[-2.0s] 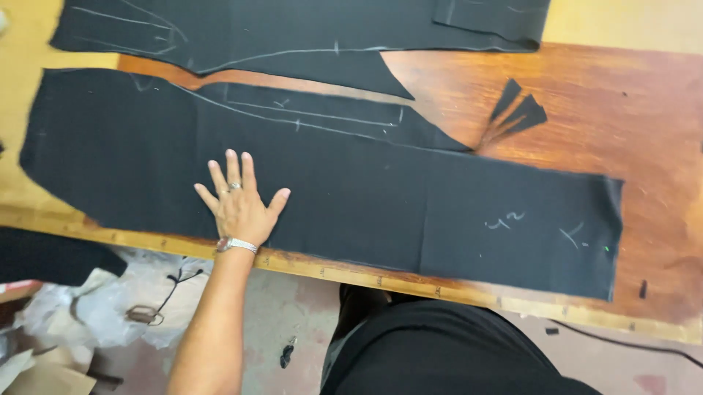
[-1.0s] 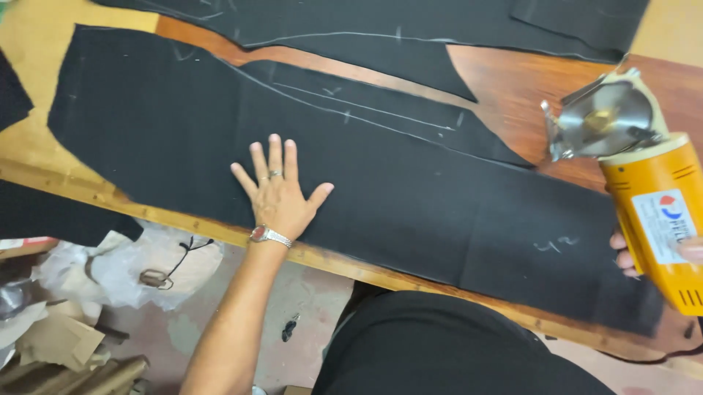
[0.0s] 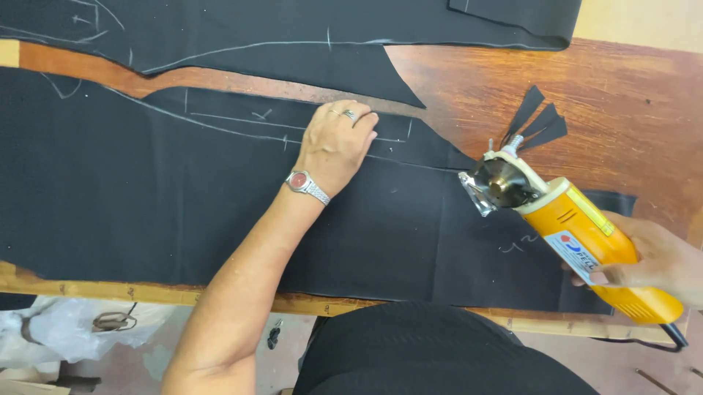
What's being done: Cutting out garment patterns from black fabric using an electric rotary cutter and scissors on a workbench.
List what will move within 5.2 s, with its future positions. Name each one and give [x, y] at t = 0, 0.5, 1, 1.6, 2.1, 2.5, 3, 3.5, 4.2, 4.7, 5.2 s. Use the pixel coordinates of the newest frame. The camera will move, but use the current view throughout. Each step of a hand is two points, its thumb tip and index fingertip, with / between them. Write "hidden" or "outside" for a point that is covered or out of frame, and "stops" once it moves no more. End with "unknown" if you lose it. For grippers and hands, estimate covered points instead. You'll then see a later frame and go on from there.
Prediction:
yellow electric rotary cutter: [569, 228] [582, 219] [586, 232] [553, 198] [456, 170] [456, 155] [448, 153] [434, 151] [408, 149] [386, 145] [361, 140]
narrow black fabric strip with chalk marks: [384, 134] [384, 134] [384, 134] [322, 125] stops
left hand: [370, 131]/[372, 125] [374, 148]/[377, 140] [423, 129]/[439, 140] [441, 143]/[440, 138] [372, 80]/[381, 59] [260, 179]/[233, 141] [259, 182]/[234, 144] [259, 182]/[234, 144] [258, 182]/[232, 143] [246, 175]/[209, 137] [183, 159]/[139, 119]
right hand: [588, 276]/[564, 240] [606, 268]/[582, 223] [605, 276]/[596, 228] [593, 243]/[570, 172] [499, 210]/[469, 145] [482, 196]/[469, 148] [473, 194]/[457, 143] [462, 192]/[449, 144] [436, 188]/[421, 140] [410, 184]/[397, 138] [388, 178]/[372, 130]

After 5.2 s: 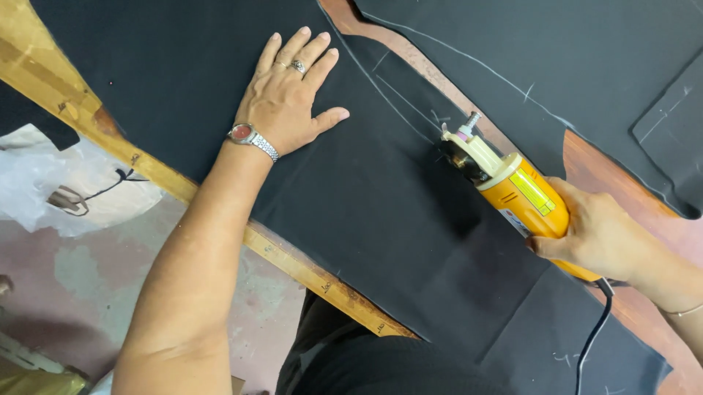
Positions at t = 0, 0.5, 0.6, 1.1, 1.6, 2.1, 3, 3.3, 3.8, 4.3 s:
yellow electric rotary cutter: [516, 195] [498, 178] [495, 175] [471, 150] [447, 127] [436, 110] [392, 68] [378, 38] [574, 101] hidden
left hand: [345, 111]/[335, 51] [345, 111]/[334, 52] [345, 111]/[333, 52] [345, 110]/[331, 51] [345, 110]/[330, 50] [345, 102]/[326, 44] [341, 97]/[317, 40] [341, 97]/[318, 41] [336, 96]/[320, 47] [393, 193]/[378, 190]
right hand: [531, 244]/[528, 192] [512, 223]/[511, 180] [508, 219]/[506, 177] [483, 198]/[485, 156] [457, 176]/[459, 133] [443, 160]/[448, 124] [396, 118]/[404, 82] [377, 93]/[389, 55] [611, 180]/[526, 115] unknown

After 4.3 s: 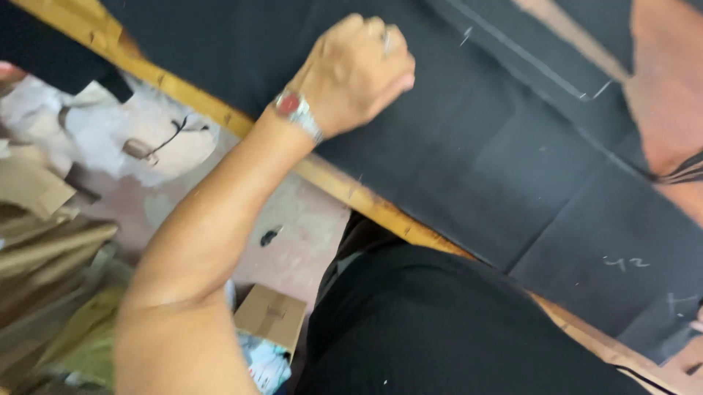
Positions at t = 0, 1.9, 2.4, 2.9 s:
narrow black fabric strip with chalk marks: [544, 55] [497, 41] [649, 121] outside
left hand: [411, 80]/[394, 77] [633, 138]/[630, 136] outside [608, 170]/[619, 170]

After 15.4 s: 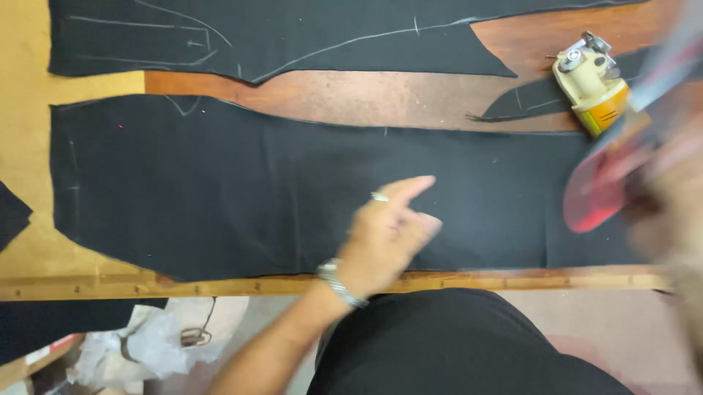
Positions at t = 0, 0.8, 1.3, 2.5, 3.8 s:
scissors with black and red handles: [635, 126] [542, 242] [514, 73] [407, 111] [405, 109]
left hand: [429, 223]/[424, 182] [399, 228]/[394, 188] [357, 149]/[347, 138] [370, 130]/[369, 143] [370, 132]/[366, 145]
right hand: [586, 200]/[578, 200] [552, 291]/[522, 230] [580, 63]/[518, 35] [455, 98]/[400, 77] [452, 87]/[396, 76]

